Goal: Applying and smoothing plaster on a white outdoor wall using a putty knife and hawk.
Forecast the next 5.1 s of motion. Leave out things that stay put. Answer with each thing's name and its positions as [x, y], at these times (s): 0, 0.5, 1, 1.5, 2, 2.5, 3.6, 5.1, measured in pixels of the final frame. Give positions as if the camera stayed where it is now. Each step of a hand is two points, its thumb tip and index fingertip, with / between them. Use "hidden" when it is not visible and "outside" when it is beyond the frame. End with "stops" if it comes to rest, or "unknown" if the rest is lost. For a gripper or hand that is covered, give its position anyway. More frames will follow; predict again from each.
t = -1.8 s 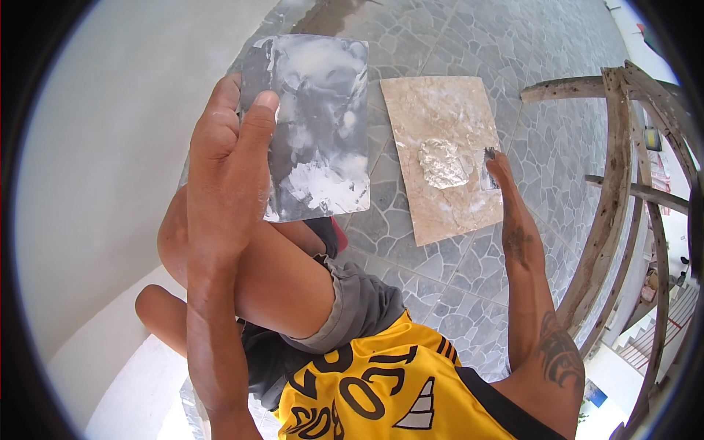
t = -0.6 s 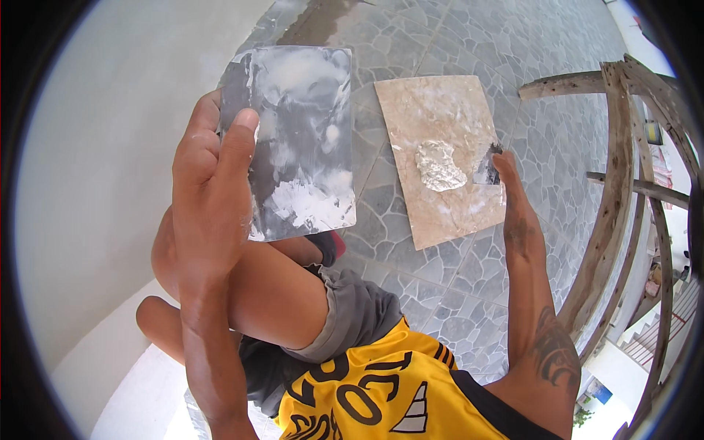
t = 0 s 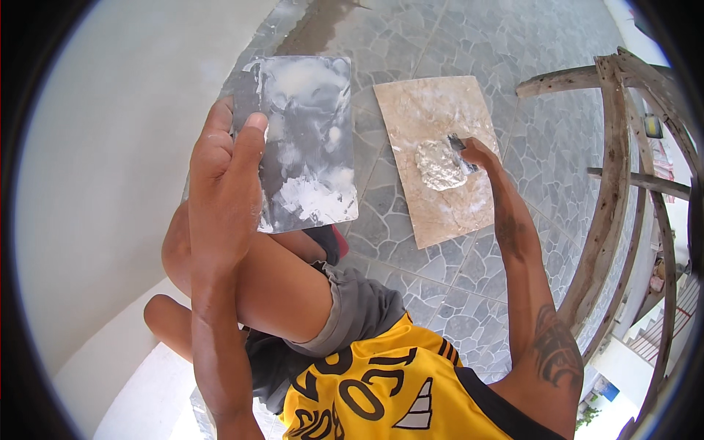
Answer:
wide metal plaster plate (hawk): [297, 143] [303, 130] [290, 121] [250, 127] [241, 129] [266, 133] [266, 133] [263, 121]
metal putty knife with black grip: [460, 154] [488, 129] [357, 205] [305, 226] [308, 195] [342, 94] [352, 90] [406, 39]
left hand: [259, 117]/[253, 103] [255, 112]/[238, 106] [242, 114]/[262, 99] [207, 131]/[232, 98] [197, 140]/[210, 95] [210, 131]/[225, 94] [212, 131]/[230, 98] [211, 127]/[233, 102]
right hand: [463, 152]/[462, 149] [496, 137]/[489, 123] [387, 251]/[390, 194] [340, 244]/[304, 238] [340, 208]/[303, 200] [349, 121]/[310, 92] [348, 118]/[329, 69] [412, 81]/[403, 84]

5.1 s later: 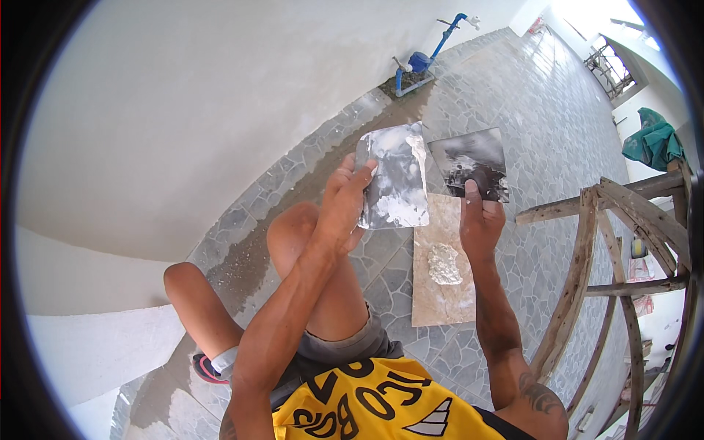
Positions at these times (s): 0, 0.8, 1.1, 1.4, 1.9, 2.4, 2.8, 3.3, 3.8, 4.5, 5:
wide metal plaster plate (hawk): [393, 176] [378, 172] [379, 171] [379, 171] [382, 180] [380, 173] [387, 175] [381, 172] [375, 169] [380, 169] [382, 177]
metal putty knife with black grip: [471, 165] [399, 212] [398, 215] [399, 212] [415, 185] [471, 167] [450, 161] [460, 151] [410, 210] [475, 164] [433, 155]
left hand: [373, 162]/[372, 156] [368, 163]/[377, 160] [369, 164]/[380, 159] [368, 163]/[377, 156] [369, 166]/[364, 157] [359, 161]/[364, 153] [367, 162]/[365, 153] [356, 160]/[359, 151] [359, 166]/[372, 158] [356, 164]/[346, 156] [362, 165]/[352, 156]
right hand: [468, 187]/[461, 188] [402, 233]/[397, 208] [405, 233]/[396, 209] [408, 225]/[397, 205] [421, 201]/[413, 180] [480, 180]/[476, 165] [470, 164]/[459, 151] [475, 155]/[466, 144] [405, 221]/[410, 197] [477, 184]/[478, 163] [446, 159]/[436, 153]

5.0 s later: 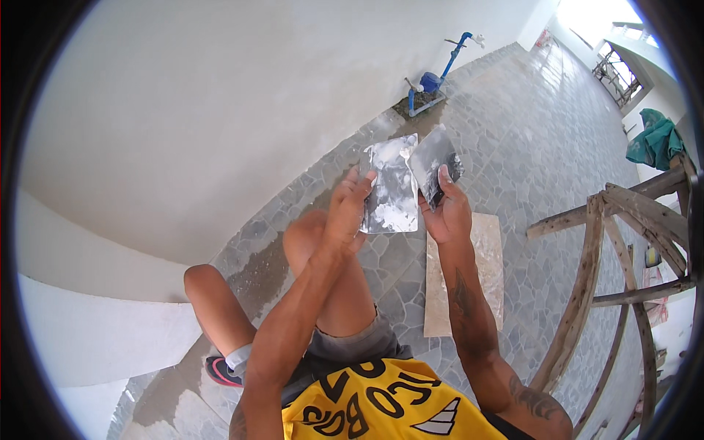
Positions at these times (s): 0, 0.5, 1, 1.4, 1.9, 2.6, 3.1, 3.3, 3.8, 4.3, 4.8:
wide metal plaster plate (hawk): [389, 185] [384, 185] [390, 192] [387, 194] [385, 194] [394, 198] [386, 182] [389, 193] stops
metal putty knife with black grip: [436, 165] [479, 239] [454, 300] [440, 290] [431, 304] [477, 219] [408, 208] [428, 202] [476, 280] [455, 299] [449, 314]
left hand: [371, 173]/[363, 168] [365, 174]/[366, 168] [377, 174]/[374, 170] [375, 177]/[371, 170] [374, 177]/[372, 172] [374, 183]/[372, 180] [376, 179]/[374, 178] [374, 182]/[359, 181] [366, 181]/[352, 174] [369, 185]/[373, 181] [371, 190]/[366, 177]
right hand: [448, 168]/[439, 163] [484, 241]/[482, 236] [458, 310]/[456, 296] [444, 303]/[442, 290] [443, 315]/[434, 305] [486, 232]/[487, 211] [423, 230]/[412, 204] [437, 222]/[425, 194] [479, 289]/[478, 275] [460, 309]/[457, 295] [458, 320]/[450, 311]

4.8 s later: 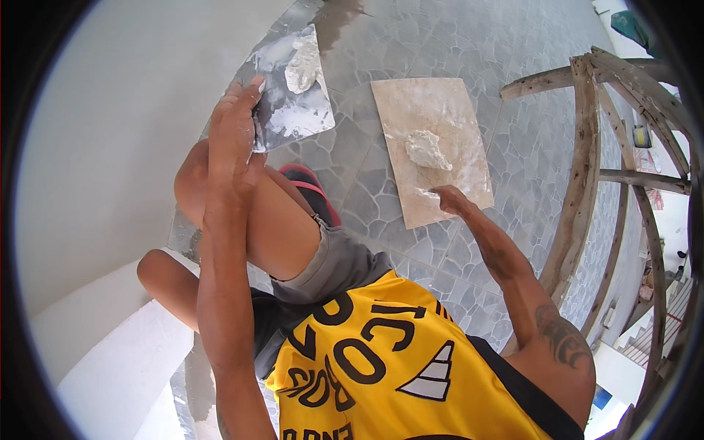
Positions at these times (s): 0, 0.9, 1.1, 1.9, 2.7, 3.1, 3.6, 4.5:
wide metal plaster plate (hawk): [288, 90] [289, 86] [281, 75] [278, 92] [280, 96] [276, 94] [283, 98] [262, 99]
metal putty knife with black grip: [430, 195] [339, 60] [292, 101] [448, 139] [439, 176] [445, 193] [447, 112] [374, 117]
left hand: [256, 91]/[256, 76] [258, 79]/[276, 72] [256, 78]/[271, 68] [243, 89]/[249, 82] [248, 86]/[265, 71] [239, 93]/[247, 78] [249, 92]/[239, 92] [244, 91]/[245, 87]
right hand: [442, 200]/[431, 191] [366, 100]/[362, 57] [323, 121]/[286, 89] [461, 154]/[452, 135] [451, 186]/[436, 175] [456, 194]/[446, 188] [467, 119]/[462, 105] [380, 112]/[381, 109]

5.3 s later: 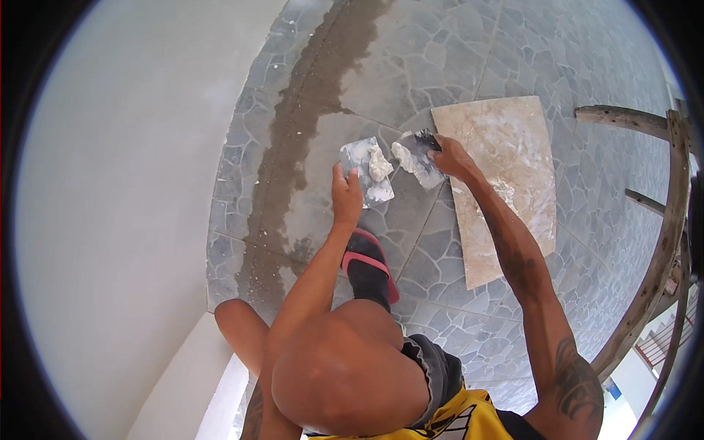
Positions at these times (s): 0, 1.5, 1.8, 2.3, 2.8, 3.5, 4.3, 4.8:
wide metal plaster plate (hawk): [366, 172] outside [182, 439] [197, 418] [205, 397] [206, 405] [222, 381] [239, 377]
metal putty knife with black grip: [422, 157] outside outside [217, 431] [216, 410] [221, 384] [178, 343] [176, 310]
left hand: [354, 168]/[350, 159] outside outside/[171, 437] [191, 430]/[171, 408] [199, 408]/[189, 392] [200, 415]/[187, 399] [213, 392]/[201, 376] [224, 380]/[217, 363]
right hand: [433, 153]/[430, 142] outside outside [227, 421]/outside [239, 415]/[196, 403] [235, 375]/[207, 392] [202, 354]/[174, 340] [195, 317]/[153, 302]

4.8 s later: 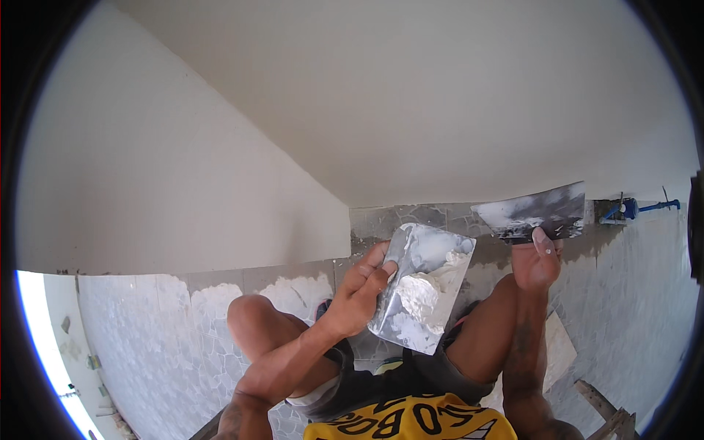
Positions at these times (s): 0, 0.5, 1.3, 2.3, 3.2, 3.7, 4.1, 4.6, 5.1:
wide metal plaster plate (hawk): [421, 286] [408, 267] [413, 276] [383, 264] [379, 258] [374, 247] stops
metal putty knife with black grip: [532, 214] [538, 231] [436, 305] [440, 243] [464, 235] [426, 263] [478, 184] [463, 122] [468, 126]
left hand: [390, 266]/[406, 249] [380, 248]/[393, 231] [389, 258]/[406, 248] [362, 235]/[381, 224] [346, 243]/[362, 231] [345, 234]/[358, 219] [335, 235]/[348, 222] [338, 237]/[353, 225] [337, 238]/[339, 227]
right hand: [536, 236]/[548, 197] [541, 251]/[544, 232] [438, 331]/[435, 311] [454, 213]/[434, 208] [486, 247]/[464, 231] [449, 293]/[427, 274] [497, 214]/[479, 180] [459, 142]/[442, 121] [456, 141]/[442, 122]

